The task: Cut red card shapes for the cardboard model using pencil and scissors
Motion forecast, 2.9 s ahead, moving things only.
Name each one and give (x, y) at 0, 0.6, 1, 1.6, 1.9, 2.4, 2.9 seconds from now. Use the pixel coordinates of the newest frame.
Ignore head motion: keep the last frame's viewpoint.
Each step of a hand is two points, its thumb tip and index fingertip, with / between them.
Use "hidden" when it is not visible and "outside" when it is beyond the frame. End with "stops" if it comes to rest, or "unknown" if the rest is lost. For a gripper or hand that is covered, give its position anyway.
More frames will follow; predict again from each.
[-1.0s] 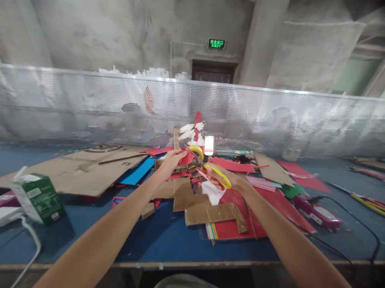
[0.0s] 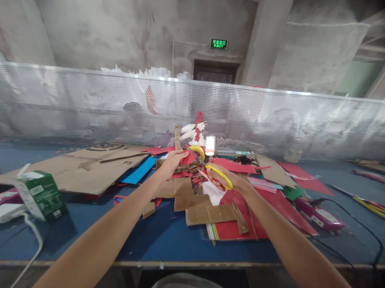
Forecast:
red and yellow scissors: (214, 171) (211, 169) (213, 189) (212, 195) stops
small red card cutout: (188, 158) (189, 158) (191, 168) (199, 174) (204, 171) (204, 169) (203, 162)
brown cardboard model: (177, 146) (177, 146) (177, 146) (177, 146) (179, 155) (179, 156) (196, 153)
left hand: (191, 152)/(191, 155) (191, 152)/(191, 154) (196, 165)/(195, 163) (197, 167)/(198, 167) (178, 162)/(180, 154) (177, 159)/(178, 149) (188, 150)/(190, 139)
right hand: (204, 170)/(207, 175) (203, 166)/(207, 173) (205, 192)/(209, 188) (203, 174)/(204, 175) (208, 172)/(209, 173) (209, 168)/(209, 170) (206, 163)/(209, 161)

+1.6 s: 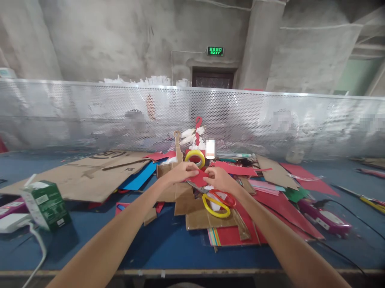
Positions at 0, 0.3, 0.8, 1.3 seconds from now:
small red card cutout: (199, 178) (204, 175) (204, 174) (202, 167)
brown cardboard model: (178, 156) (179, 160) (179, 161) (195, 158)
left hand: (197, 172)/(198, 172) (179, 167)/(180, 159) (178, 164)/(178, 154) (187, 155)/(190, 144)
right hand: (203, 178)/(205, 180) (209, 176)/(210, 177) (209, 173)/(210, 174) (206, 167)/(209, 165)

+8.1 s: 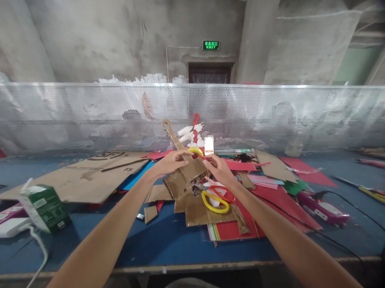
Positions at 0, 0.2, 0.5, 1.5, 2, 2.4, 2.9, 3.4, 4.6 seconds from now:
small red card cutout: (203, 159) (205, 159) (212, 156) (193, 169) (193, 169) (196, 165) (207, 158) (212, 159) (223, 157)
brown cardboard model: (184, 170) (184, 171) (182, 171) (179, 167) (179, 167) (182, 166) (167, 165) (162, 172) (163, 168)
left hand: (189, 163)/(195, 157) (188, 163)/(193, 161) (186, 158)/(188, 159) (186, 156)/(186, 157) (187, 157)/(187, 159) (184, 155)/(184, 156) (168, 161)/(165, 157) (164, 164)/(165, 164) (160, 164)/(167, 162)
right hand: (204, 162)/(203, 161) (204, 161)/(204, 162) (211, 155)/(211, 155) (193, 169)/(197, 162) (192, 169)/(197, 164) (196, 164)/(198, 163) (208, 157)/(209, 157) (211, 156)/(211, 155) (221, 155)/(222, 154)

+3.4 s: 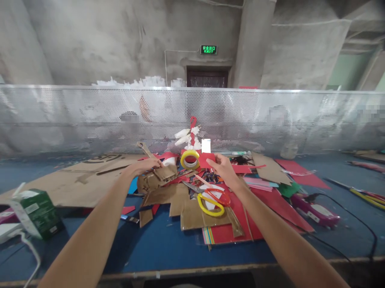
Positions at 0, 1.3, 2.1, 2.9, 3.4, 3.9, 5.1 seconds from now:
small red card cutout: (208, 161) (219, 159) (224, 156) (224, 159) (204, 150) (194, 165) (190, 156)
large red card sheet with curved edge: (240, 169) (240, 169) (224, 165) (224, 163) (220, 164) (212, 175) (208, 164)
left hand: (161, 166)/(162, 166) (157, 167)/(164, 164) (213, 159)/(209, 157) (223, 159)/(217, 155) (203, 160)/(201, 156) (192, 170)/(187, 170) (191, 172)/(191, 169)
right hand: (207, 158)/(207, 157) (217, 157)/(218, 156) (221, 159)/(223, 155) (223, 162)/(224, 159) (214, 155)/(215, 147) (207, 167)/(204, 161) (195, 159)/(200, 158)

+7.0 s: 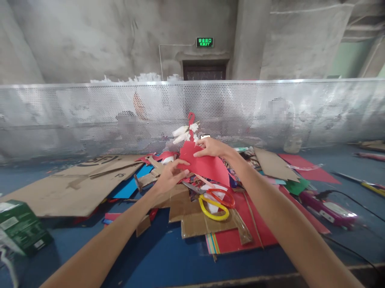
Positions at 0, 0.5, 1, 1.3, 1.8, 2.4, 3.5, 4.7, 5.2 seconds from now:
red and yellow scissors: (212, 200) (212, 200) (212, 200) (212, 200) (212, 200) (212, 200) (212, 200) (197, 191) (230, 194)
small red card cutout: (188, 154) (186, 159) (185, 159) (185, 159) (186, 158) (186, 158) (183, 148) (179, 148) (179, 143)
large red card sheet with curved edge: (209, 167) (207, 171) (207, 171) (206, 171) (207, 169) (207, 170) (201, 152) (196, 152) (195, 147)
pencil: (205, 181) (205, 181) (205, 181) (205, 181) (205, 181) hidden (198, 174) (190, 172) (204, 170)
left hand: (189, 171)/(189, 166) (186, 165)/(184, 158) (186, 165)/(180, 153) (186, 165)/(180, 154) (187, 174)/(187, 157) (188, 173)/(189, 168) (183, 151)/(184, 151) (179, 151)/(179, 152) (180, 148)/(180, 148)
right hand: (194, 157)/(193, 150) (191, 163)/(190, 157) (190, 164)/(189, 157) (190, 164)/(188, 156) (193, 160)/(190, 153) (193, 160)/(190, 154) (203, 179)/(200, 180) (201, 191)/(188, 181) (225, 185)/(205, 178)

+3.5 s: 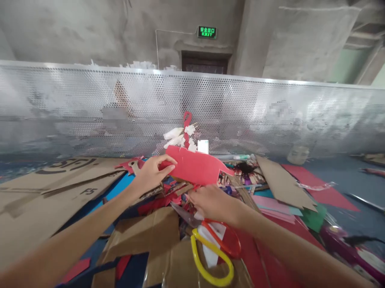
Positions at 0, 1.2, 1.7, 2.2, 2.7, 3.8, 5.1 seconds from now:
red and yellow scissors: (208, 238) (192, 228) (238, 241) (264, 248) (276, 253) stops
small red card cutout: (175, 160) (170, 163) (169, 156) (168, 156) (168, 154) (184, 172) (187, 180)
large red card sheet with curved edge: (198, 167) (191, 165) (190, 159) (189, 160) (186, 158) (208, 183) (213, 199)
pencil: (192, 200) (182, 199) (201, 199) (217, 209) (180, 234) (208, 223) (190, 175)
notched taped cardboard scrap: (189, 270) (189, 270) (189, 270) (189, 270) (185, 280) (226, 250) (231, 248)
left hand: (174, 166)/(175, 165) (168, 165)/(169, 165) (170, 161)/(170, 161) (168, 160)/(169, 160) (166, 160)/(167, 158) (184, 184)/(185, 184) (187, 212)/(192, 207)
right hand: (199, 203)/(195, 203) (195, 224)/(179, 204) (228, 219)/(201, 204) (227, 221)/(221, 219) outside/(173, 237) (223, 267)/(203, 238) (194, 193)/(196, 180)

